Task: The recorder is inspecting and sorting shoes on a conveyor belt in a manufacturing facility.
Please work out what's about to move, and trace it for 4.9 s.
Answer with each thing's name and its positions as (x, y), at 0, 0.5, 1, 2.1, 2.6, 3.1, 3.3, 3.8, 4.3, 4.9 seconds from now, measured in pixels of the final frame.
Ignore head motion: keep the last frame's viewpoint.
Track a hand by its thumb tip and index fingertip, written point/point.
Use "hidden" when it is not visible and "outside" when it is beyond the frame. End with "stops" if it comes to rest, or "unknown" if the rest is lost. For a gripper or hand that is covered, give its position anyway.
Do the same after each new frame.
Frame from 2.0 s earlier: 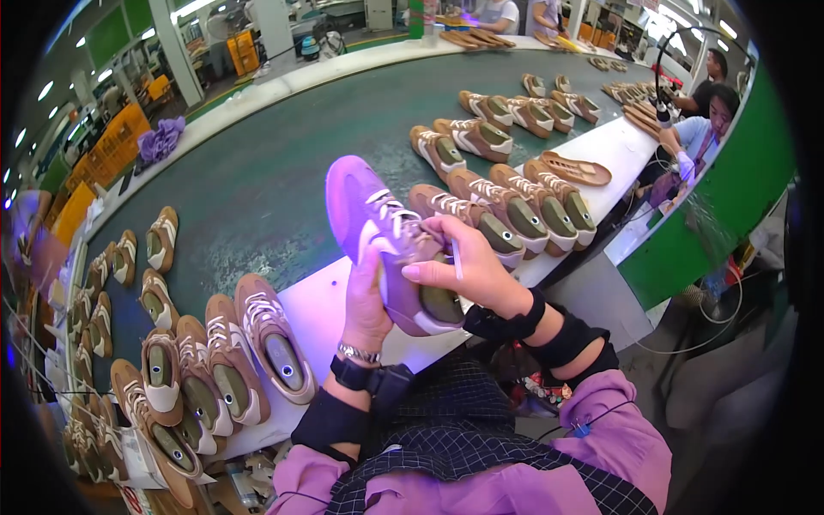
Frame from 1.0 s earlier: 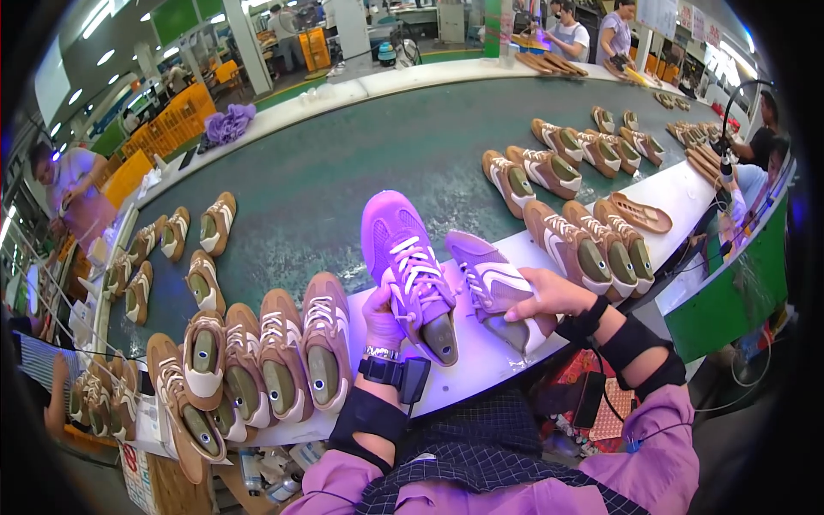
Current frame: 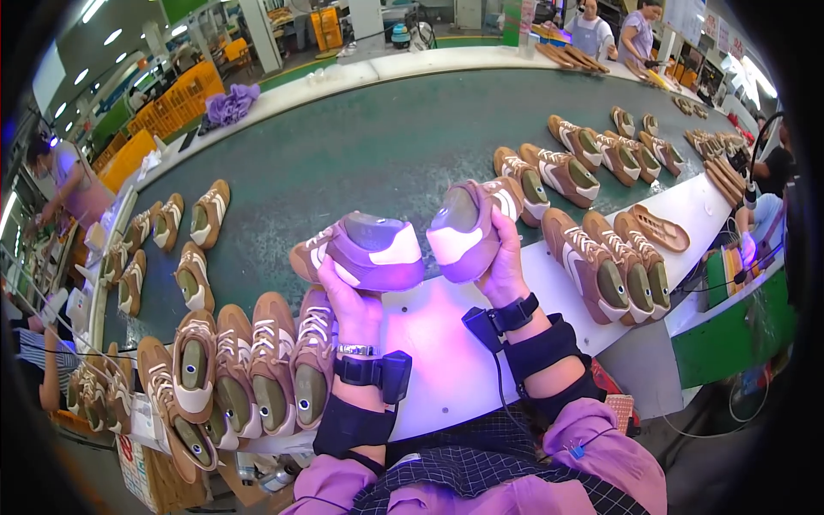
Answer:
brown sneaker with white stripes: (358, 252) (357, 250) (353, 251) (343, 254) (353, 250) (324, 241) (319, 236) (320, 240) (313, 240) (313, 240)
brown sneaker with white stripes: (471, 227) (491, 218) (489, 220) (486, 220) (459, 233) (413, 255) (379, 217) (328, 166) stops
brown sneaker with white stripes: (523, 180) (523, 180) (523, 180) (523, 180) (523, 180) (523, 180) (523, 180) (523, 180) (490, 191) (365, 266)
left hand: (325, 255)/(345, 235) (327, 254)/(341, 239) (328, 254)/(344, 239) (329, 255)/(342, 242) (351, 251)/(375, 237) (355, 259)/(360, 247) (352, 260)/(357, 248) (341, 259)/(351, 249) (351, 252)/(368, 258) (387, 251)/(403, 230)
right hand: (498, 206)/(472, 196) (501, 212)/(476, 204) (496, 216)/(473, 210) (492, 220)/(476, 213) (473, 230)/(456, 220) (451, 239)/(416, 243) (416, 196)/(384, 199) (419, 192)/(427, 189) (499, 199)/(511, 195) (430, 293)/(435, 242)

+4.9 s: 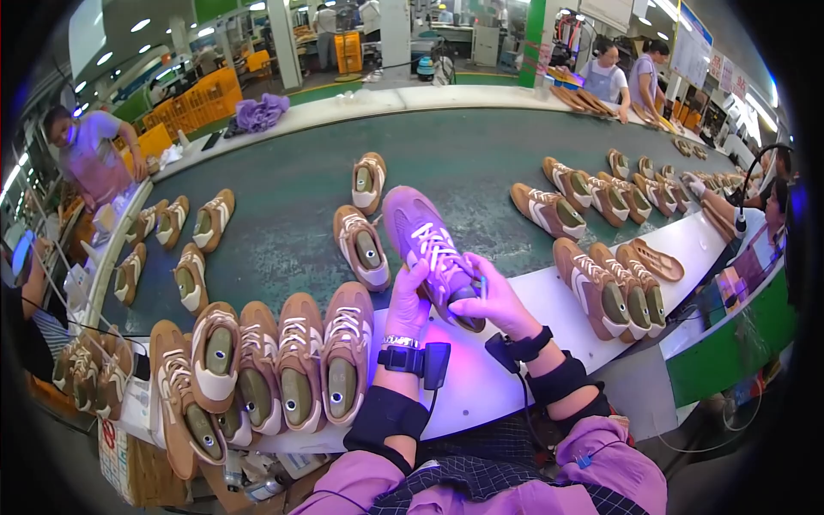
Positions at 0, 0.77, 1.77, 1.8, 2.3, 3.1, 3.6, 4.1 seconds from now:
brown sneaker with white stripes: (434, 257) (492, 267) (511, 266) (511, 266) (496, 276) (524, 253) stops
brown sneaker with white stripes: (346, 353) (346, 353) (412, 297) (413, 286) (428, 290) (392, 269) stops
left hand: (425, 260)/(435, 246) (411, 321)/(377, 282) (400, 316)/(410, 301) (395, 304)/(408, 289) (410, 310)/(427, 280) (361, 269)/(374, 257) stops
right hand: (461, 300)/(464, 258) (524, 268)/(464, 273) (539, 258)/(472, 267) (540, 259)/(472, 269) (527, 274)/(481, 273) (538, 246)/(513, 239) (538, 250)/(509, 244) (536, 251)/(506, 245)

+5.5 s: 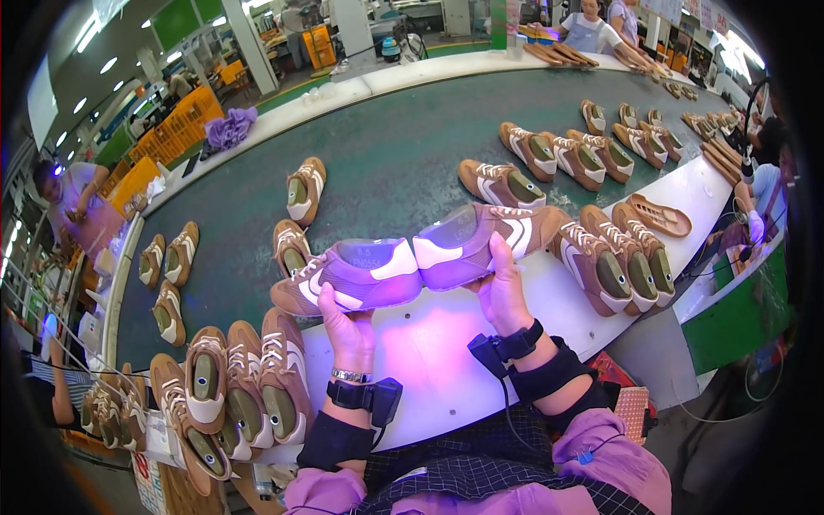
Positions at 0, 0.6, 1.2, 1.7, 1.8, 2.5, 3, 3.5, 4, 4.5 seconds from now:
brown sneaker with white stripes: (482, 245) (469, 291) (563, 300) (523, 292) (523, 292) (519, 287) (532, 300) (532, 300) (532, 300) (524, 295)
brown sneaker with white stripes: (348, 278) (388, 318) (332, 365) (315, 370) (314, 371) (307, 376) (266, 401) stops
brown sneaker with white stripes: (283, 375) (283, 375) (283, 375) (283, 375) (283, 375) (283, 375) (283, 375) (287, 380) (229, 374) (332, 318)
thin white stick tool: hidden hidden (601, 345) (540, 343) (538, 343) (541, 335) (510, 354) (391, 361) (303, 387) (548, 306)
left hand: (324, 284)/(336, 268) (344, 286)/(372, 269) (296, 348)/(320, 334) (307, 350)/(325, 338) (307, 350)/(326, 338) (305, 354)/(322, 343) (283, 398)/(244, 373) (296, 408)/(269, 388) (208, 444)/(246, 383) (338, 385)/(304, 328)
right hand: (500, 235)/(472, 233) (501, 264)/(455, 276) (585, 323)/(602, 300) (540, 326)/(543, 298) (538, 326)/(542, 300) (540, 319)/(543, 295) (486, 338)/(488, 307) (360, 370)/(367, 334) (286, 390)/(288, 376) (545, 289)/(558, 273)

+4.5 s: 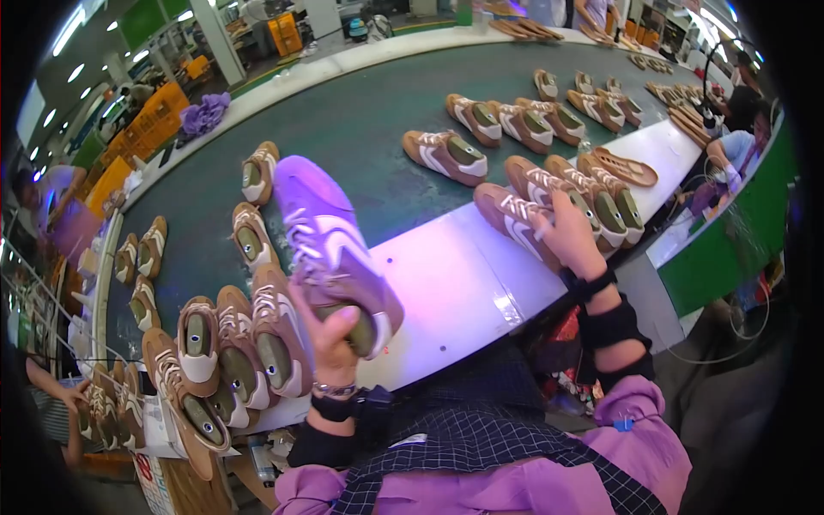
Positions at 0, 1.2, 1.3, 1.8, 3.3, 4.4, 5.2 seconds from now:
brown sneaker with white stripes: (518, 223) (486, 265) (473, 230) (434, 181) (437, 192) (435, 189) (400, 209)
brown sneaker with white stripes: (335, 255) (402, 243) (368, 234) (322, 230) (320, 233) (322, 233) (335, 244)
left hand: (347, 314)/(308, 266) (393, 233)/(411, 225) (342, 221)/(368, 206) (305, 231)/(324, 218) (302, 234)/(323, 219) (304, 235)/(320, 219) (307, 242)/(332, 220)
right hand: (536, 217)/(548, 201) (489, 271)/(480, 264) (488, 224)/(462, 221) (438, 181)/(430, 174) (434, 197)/(428, 188) (444, 193)/(431, 185) (422, 203)/(396, 200)

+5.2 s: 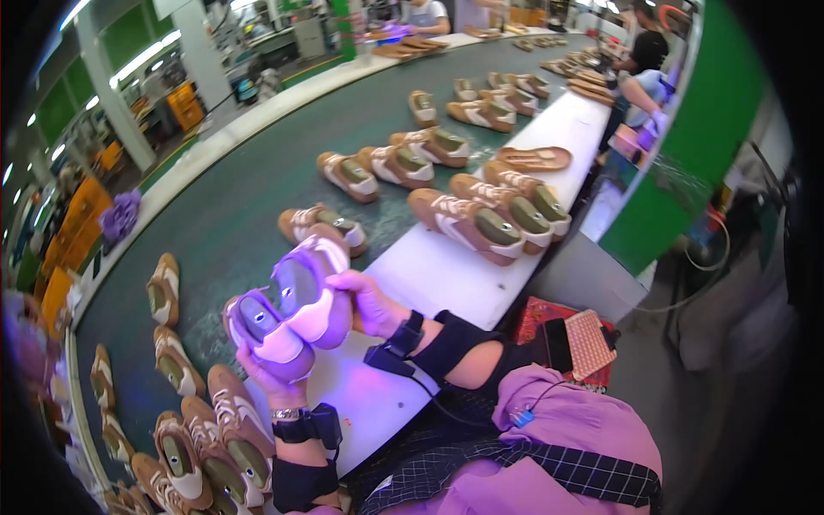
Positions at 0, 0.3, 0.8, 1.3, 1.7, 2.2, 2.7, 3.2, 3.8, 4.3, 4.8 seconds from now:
brown sneaker with white stripes: (315, 285) (396, 274) (516, 187) (517, 187) (517, 187) (517, 187) (517, 187) (519, 186) (522, 172) (376, 266) (383, 219)
brown sneaker with white stripes: (268, 333) (279, 338) (284, 360) (281, 384) stops
brown sneaker with white stripes: (322, 225) (322, 225) (322, 225) (322, 225) (311, 237) (330, 257) (337, 298) (362, 298) (350, 294) (312, 309) (301, 302)
left hand: (240, 341)/(257, 312) (247, 338)/(286, 322) (251, 364)/(292, 341) (254, 392)/(289, 366) (258, 410)/(283, 380) (271, 421)/(266, 400) (309, 322)/(349, 287) (352, 332)/(362, 290) (339, 326)/(352, 285) (305, 347)/(316, 293) (279, 312)/(282, 281)
right hand: (333, 276)/(310, 277) (418, 257)/(393, 264) (533, 191)/(524, 187) (407, 228)/(405, 198) (327, 246)/(335, 229) (353, 248)/(344, 256) (448, 323)/(431, 274) (541, 214)/(524, 193) (571, 198)/(525, 189) (409, 265)/(365, 254) (397, 201)/(370, 201)

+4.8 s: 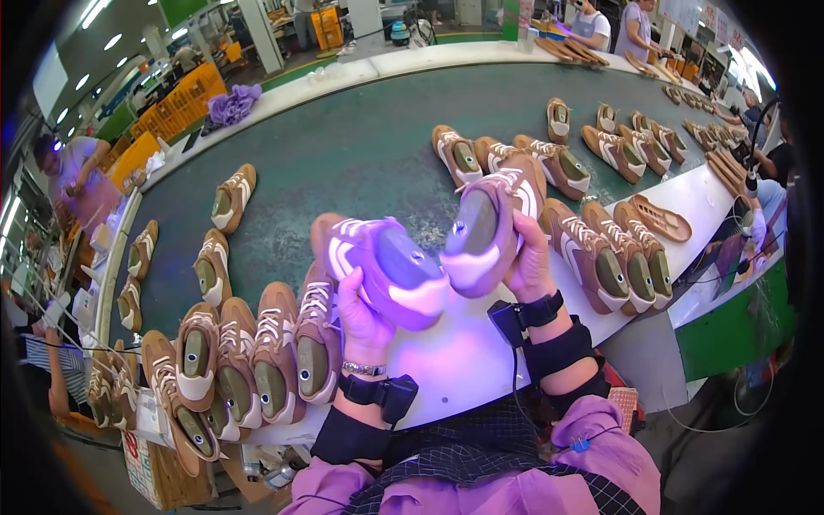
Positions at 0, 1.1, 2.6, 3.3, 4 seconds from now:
brown sneaker with white stripes: (496, 221) (497, 226) (506, 226) (487, 249) (367, 201)
brown sneaker with white stripes: (381, 268) (356, 252) (347, 257) (290, 205) (274, 230)
left hand: (356, 270)/(371, 239) (338, 260)/(349, 241) (346, 265)/(346, 247) (273, 224)/(292, 202) (365, 274)/(369, 265)
right hand: (518, 213)/(491, 198) (517, 222)/(492, 213) (511, 228)/(499, 213) (503, 224)/(467, 222) (384, 172)/(359, 189)

